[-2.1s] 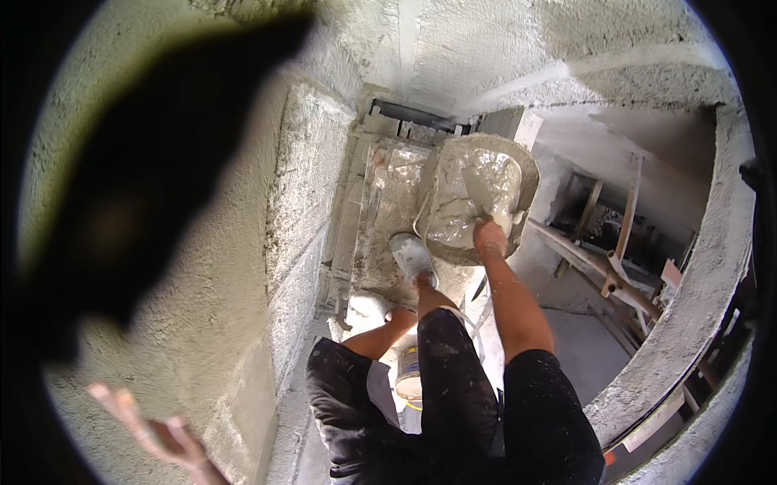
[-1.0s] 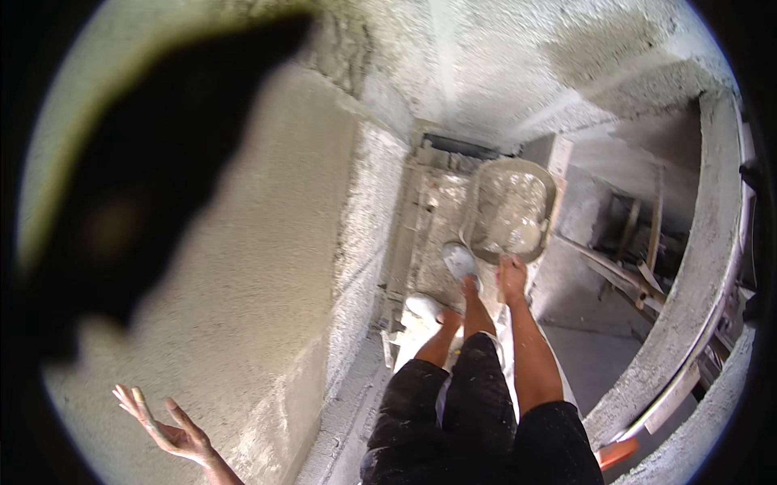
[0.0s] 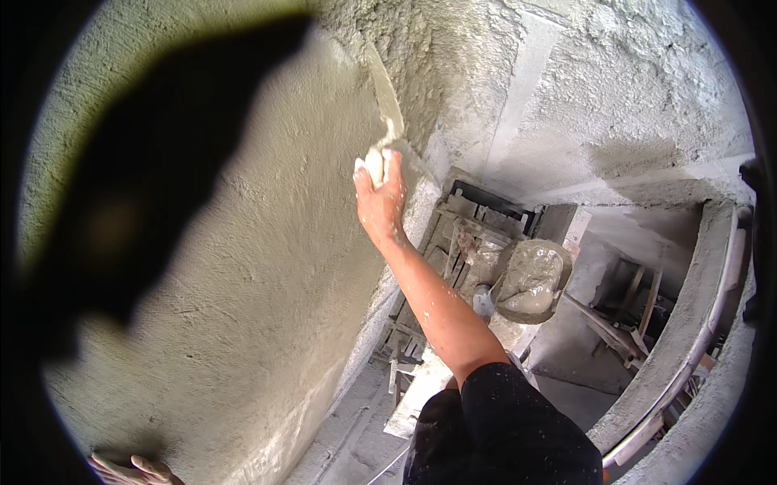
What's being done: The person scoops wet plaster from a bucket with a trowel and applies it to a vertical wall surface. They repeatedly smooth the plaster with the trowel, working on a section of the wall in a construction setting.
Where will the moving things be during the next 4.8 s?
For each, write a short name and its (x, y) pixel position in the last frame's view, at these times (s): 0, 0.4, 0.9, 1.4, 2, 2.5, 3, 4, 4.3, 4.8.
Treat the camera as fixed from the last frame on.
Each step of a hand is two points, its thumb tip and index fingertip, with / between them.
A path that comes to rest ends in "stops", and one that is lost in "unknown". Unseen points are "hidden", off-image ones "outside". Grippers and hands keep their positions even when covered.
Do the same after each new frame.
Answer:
plastering trowel: (390, 121) (420, 166) (382, 230) (537, 316) (535, 299) (525, 299) (550, 279) (554, 268) (546, 298) (532, 281)
right hand: (366, 171)/(384, 150) (425, 169)/(412, 181) (397, 228)/(391, 247) (524, 326)/(530, 327) (524, 303)/(525, 305) (514, 307)/(519, 306) (535, 293)/(538, 292) (550, 290)/(552, 286) (538, 311)/(544, 304) (538, 296)/(539, 290)

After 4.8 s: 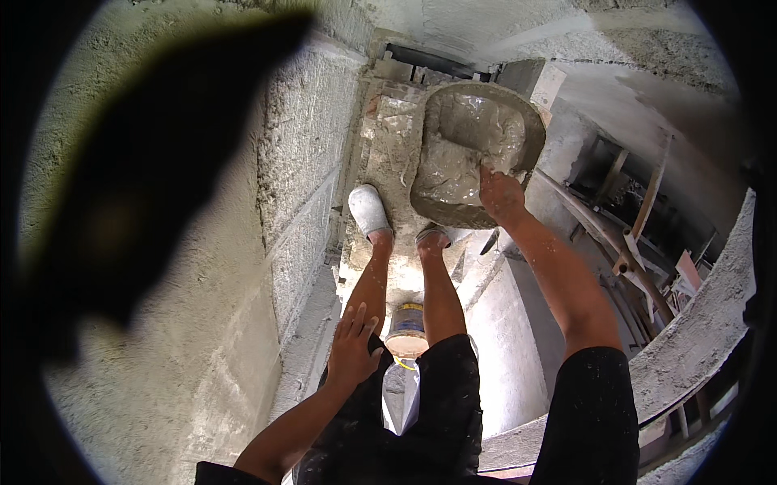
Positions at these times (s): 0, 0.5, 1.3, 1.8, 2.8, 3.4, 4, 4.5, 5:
plastering trowel: (476, 158) (466, 135) (456, 137) (465, 136) (465, 164) (501, 152) (464, 166) (458, 146) (457, 179)
right hand: (488, 183)/(490, 172) (466, 156)/(473, 135) (472, 157)/(473, 146) (482, 151)/(483, 141) (484, 190)/(486, 190) (498, 172)/(499, 173) (454, 180)/(456, 189) (454, 162)/(463, 153) (458, 206)/(463, 206)

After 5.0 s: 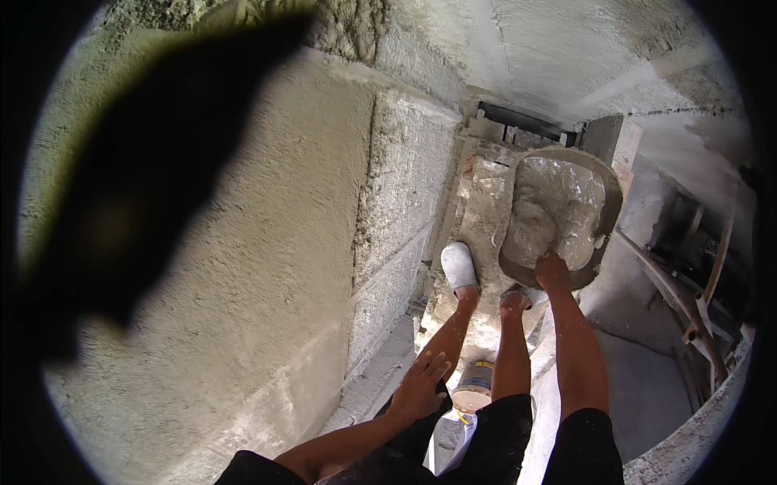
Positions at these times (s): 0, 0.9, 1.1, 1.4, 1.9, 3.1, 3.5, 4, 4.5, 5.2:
plastering trowel: (543, 242) (543, 237) (550, 236) (553, 230) (545, 236) (552, 241) (553, 209) (557, 235) (566, 252) (545, 256)
right hand: (542, 269)/(546, 269) (551, 229)/(546, 246) (563, 236)/(551, 251) (553, 233)/(552, 253) (542, 241)/(537, 254) (551, 257)/(562, 257) (550, 227)/(552, 245) (547, 254)/(556, 254) (563, 271)/(566, 274) (548, 268)/(543, 283)

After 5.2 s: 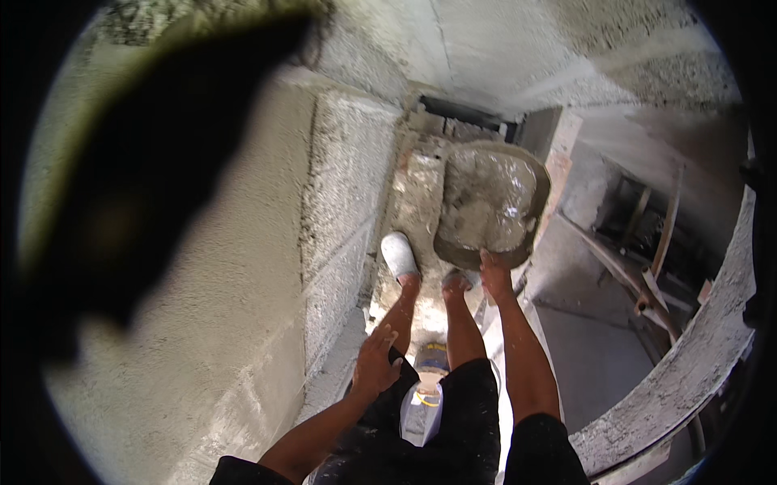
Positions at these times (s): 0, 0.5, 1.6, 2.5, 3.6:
plastering trowel: (480, 240) (473, 233) (365, 199) (495, 220) (429, 140)
left hand: (399, 360)/(395, 332) (389, 360)/(377, 338) (407, 372)/(387, 343) (401, 372)/(391, 341) unknown
right hand: (483, 251)/(480, 265) (475, 249)/(475, 252) (358, 228)/(388, 207) (492, 228)/(502, 226) (424, 190)/(423, 188)

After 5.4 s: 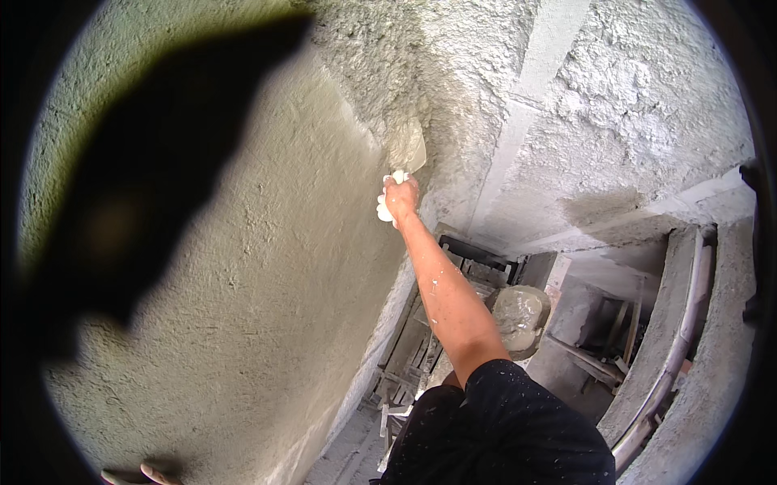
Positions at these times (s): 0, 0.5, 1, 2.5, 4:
plastering trowel: (403, 164) (402, 180) (443, 137) (405, 142) (426, 165)
right hand: (387, 178)/(389, 179) (398, 195)/(396, 194) (420, 157)/(444, 152) (391, 165)/(398, 159) (427, 180)/(420, 181)

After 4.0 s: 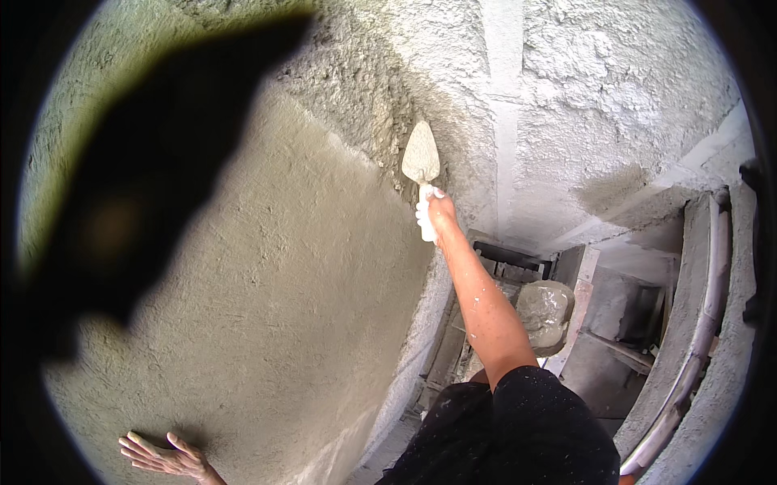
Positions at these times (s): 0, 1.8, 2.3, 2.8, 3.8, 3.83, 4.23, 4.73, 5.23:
plastering trowel: (422, 175) (434, 298) (569, 341) (546, 339) (576, 354) (574, 354) (558, 351) (562, 312) (549, 312)
right hand: (425, 188)/(420, 190) (446, 300)/(448, 315) (560, 357)/(565, 359) (546, 350)/(550, 353) (575, 370)/(578, 371) (572, 369)/(575, 370) (551, 363)/(556, 366) (553, 327)/(559, 326) (544, 324)/(549, 325)

